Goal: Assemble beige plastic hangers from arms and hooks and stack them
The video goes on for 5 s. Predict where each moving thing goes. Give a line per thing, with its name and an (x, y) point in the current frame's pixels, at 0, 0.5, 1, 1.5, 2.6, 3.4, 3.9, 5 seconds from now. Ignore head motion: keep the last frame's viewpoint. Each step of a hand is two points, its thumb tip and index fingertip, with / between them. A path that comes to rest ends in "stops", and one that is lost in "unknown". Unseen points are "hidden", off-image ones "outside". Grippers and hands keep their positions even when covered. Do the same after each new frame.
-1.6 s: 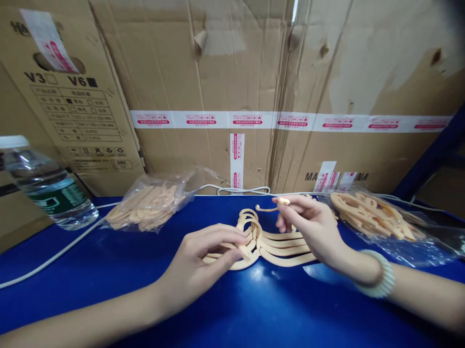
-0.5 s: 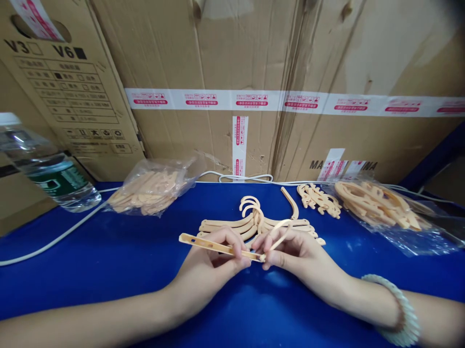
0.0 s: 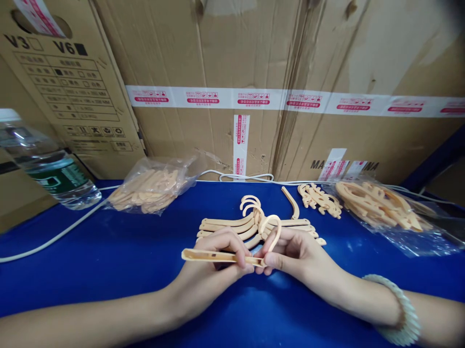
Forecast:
beige plastic hanger arm: (221, 257) (225, 236) (223, 232) (219, 229) (214, 227) (220, 234) (226, 239) (217, 251)
beige plastic hanger hook: (272, 226) (277, 226) (242, 220) (255, 214) (251, 215) hidden hidden (258, 213)
beige plastic hanger arm: (292, 201) (292, 201) (290, 200) (289, 200) (266, 195) (293, 219) (290, 235) (295, 265)
left hand: (251, 260)/(243, 271) (251, 254)/(238, 231) (257, 262)/(241, 244) (256, 251)/(243, 246) (253, 251)/(239, 244) (255, 269)/(244, 252) (254, 276)/(248, 262) (215, 239)/(207, 239)
right hand: (261, 260)/(264, 256) (263, 256)/(266, 254) (284, 207)/(279, 208) (292, 196)/(287, 201) (284, 220)/(280, 214) (269, 258)/(267, 247) (262, 274)/(265, 261) (318, 262)/(315, 259)

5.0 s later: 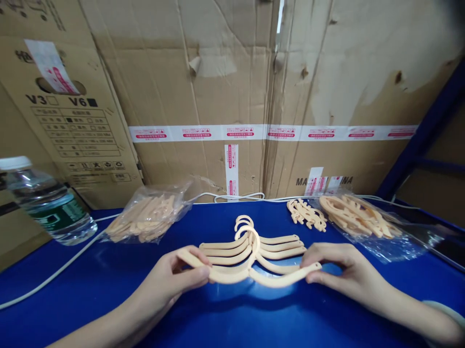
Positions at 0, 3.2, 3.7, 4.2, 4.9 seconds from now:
beige plastic hanger arm: (217, 276) (224, 236) stops
beige plastic hanger hook: (249, 237) (240, 207) stops
beige plastic hanger arm: (283, 281) (265, 231) stops
left hand: (214, 263)/(207, 264) (211, 247)/(218, 250) (211, 249)/(218, 252) (211, 244)/(221, 243) (210, 243)/(219, 237)

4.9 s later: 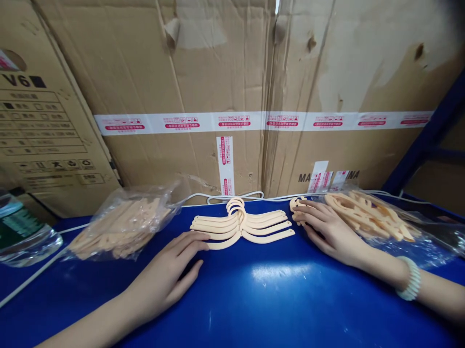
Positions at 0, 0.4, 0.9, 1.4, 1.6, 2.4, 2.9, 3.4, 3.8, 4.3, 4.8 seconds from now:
beige plastic hanger arm: (220, 246) (221, 246) (220, 252) (219, 254) (218, 253) (217, 253) (215, 254) (217, 256) (219, 258) stops
beige plastic hanger hook: (238, 212) (238, 211) (238, 210) (237, 210) (236, 209) (236, 214) (236, 224) (239, 232) (240, 243) (241, 237) (243, 224)
beige plastic hanger arm: (267, 240) (268, 241) (268, 243) (266, 243) (264, 242) (268, 253) (268, 247) (269, 250) stops
small beige hanger end hook: hidden hidden hidden (305, 221) (298, 216) (313, 226) (310, 223) (306, 220) (309, 221) (313, 220) (317, 220)
left hand: (199, 259)/(211, 251) (198, 259)/(213, 255) (193, 258)/(210, 262) (197, 257)/(213, 250) (195, 255)/(213, 252) (195, 256)/(210, 256) (196, 257)/(211, 256) (197, 258)/(211, 256) (199, 261)/(214, 259) (200, 262)/(216, 259) (199, 264)/(217, 255)
right hand: (306, 227)/(292, 221) (308, 228)/(289, 223) (316, 216)/(305, 213) (320, 215)/(316, 212) (309, 225)/(307, 214) (296, 242)/(295, 240) (298, 239)/(299, 241) (296, 242)/(300, 241) (295, 243)/(301, 242) (297, 242)/(301, 242) (296, 240)/(301, 241)

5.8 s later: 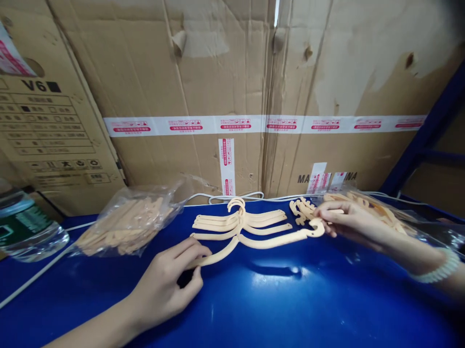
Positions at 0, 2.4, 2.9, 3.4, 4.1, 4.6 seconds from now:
beige plastic hanger hook: (238, 208) (239, 220) stops
beige plastic hanger arm: (272, 243) (272, 254) stops
small beige hanger end hook: (318, 223) (316, 245) stops
left hand: (197, 266)/(211, 262) (204, 265)/(214, 265) (204, 265)/(212, 266) (197, 255)/(206, 255) (203, 257)/(212, 254) (207, 264)/(219, 255)

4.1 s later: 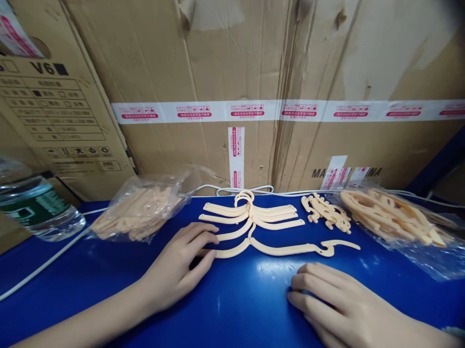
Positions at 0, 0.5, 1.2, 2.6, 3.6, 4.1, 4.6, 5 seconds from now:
beige plastic hanger: (251, 220) (251, 220) (251, 220) (248, 212) (244, 218) (245, 216) (251, 225) (252, 226)
small beige hanger end hook: hidden hidden hidden hidden hidden (328, 206) (315, 209) (336, 222)
left hand: (211, 249)/(219, 246) (215, 256)/(226, 248) (214, 253)/(224, 243) (204, 241)/(214, 238) (213, 244)/(218, 241) (213, 246)/(219, 241) (209, 246)/(221, 242) (208, 244)/(219, 244)
right hand: (316, 308)/(292, 308) (313, 309)/(291, 309) (315, 302)/(286, 296) (318, 252)/(294, 234) (323, 220)/(314, 215) (330, 206)/(320, 203) (329, 217)/(323, 215) (323, 228)/(321, 224)

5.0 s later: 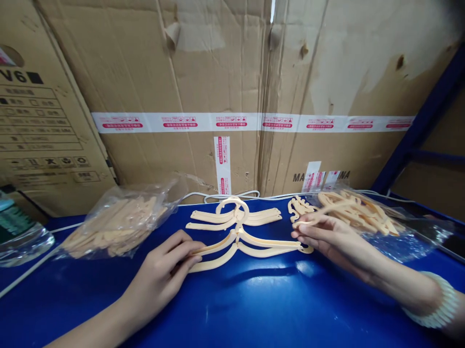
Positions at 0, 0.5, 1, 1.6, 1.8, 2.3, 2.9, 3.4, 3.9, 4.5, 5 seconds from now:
beige plastic hanger arm: (214, 264) (214, 264) (214, 264) (214, 264) (214, 264) (214, 264) (214, 264) (214, 264) (216, 275) (215, 271) (215, 266)
beige plastic hanger arm: (267, 253) (267, 253) (267, 253) (267, 253) (267, 253) (267, 253) (267, 253) (267, 253) (270, 260) (267, 265) (265, 263)
small beige hanger end hook: (309, 248) (309, 248) (309, 248) (309, 248) (309, 248) (309, 248) (309, 248) (309, 248) (309, 253) (313, 247) (317, 243)
beige plastic hanger: (238, 231) (239, 232) (238, 233) (237, 221) (235, 218) (236, 228) (238, 243) (238, 244) (238, 244) stops
small beige hanger end hook: (311, 220) (307, 221) (306, 216) (315, 211) (315, 212) (321, 205) (315, 242) (312, 242) (308, 240) (307, 237) (305, 235)
left hand: (195, 252)/(207, 251) (194, 252)/(205, 249) (195, 254)/(204, 249) (198, 257)/(208, 251) (199, 256)/(209, 250) (194, 259)/(197, 260) (196, 269)/(194, 278) (197, 265)/(195, 274) (202, 272)/(210, 265) (201, 269)/(211, 265) (199, 262)/(210, 262)
right hand: (300, 227)/(300, 224) (300, 228)/(303, 233) (299, 231)/(302, 236) (299, 227)/(308, 233) (299, 226)/(305, 230) (326, 195)/(324, 201) (322, 244)/(332, 246) (322, 242)/(327, 245) (304, 246)/(299, 236) (295, 259)/(290, 257) (294, 272)/(279, 264)

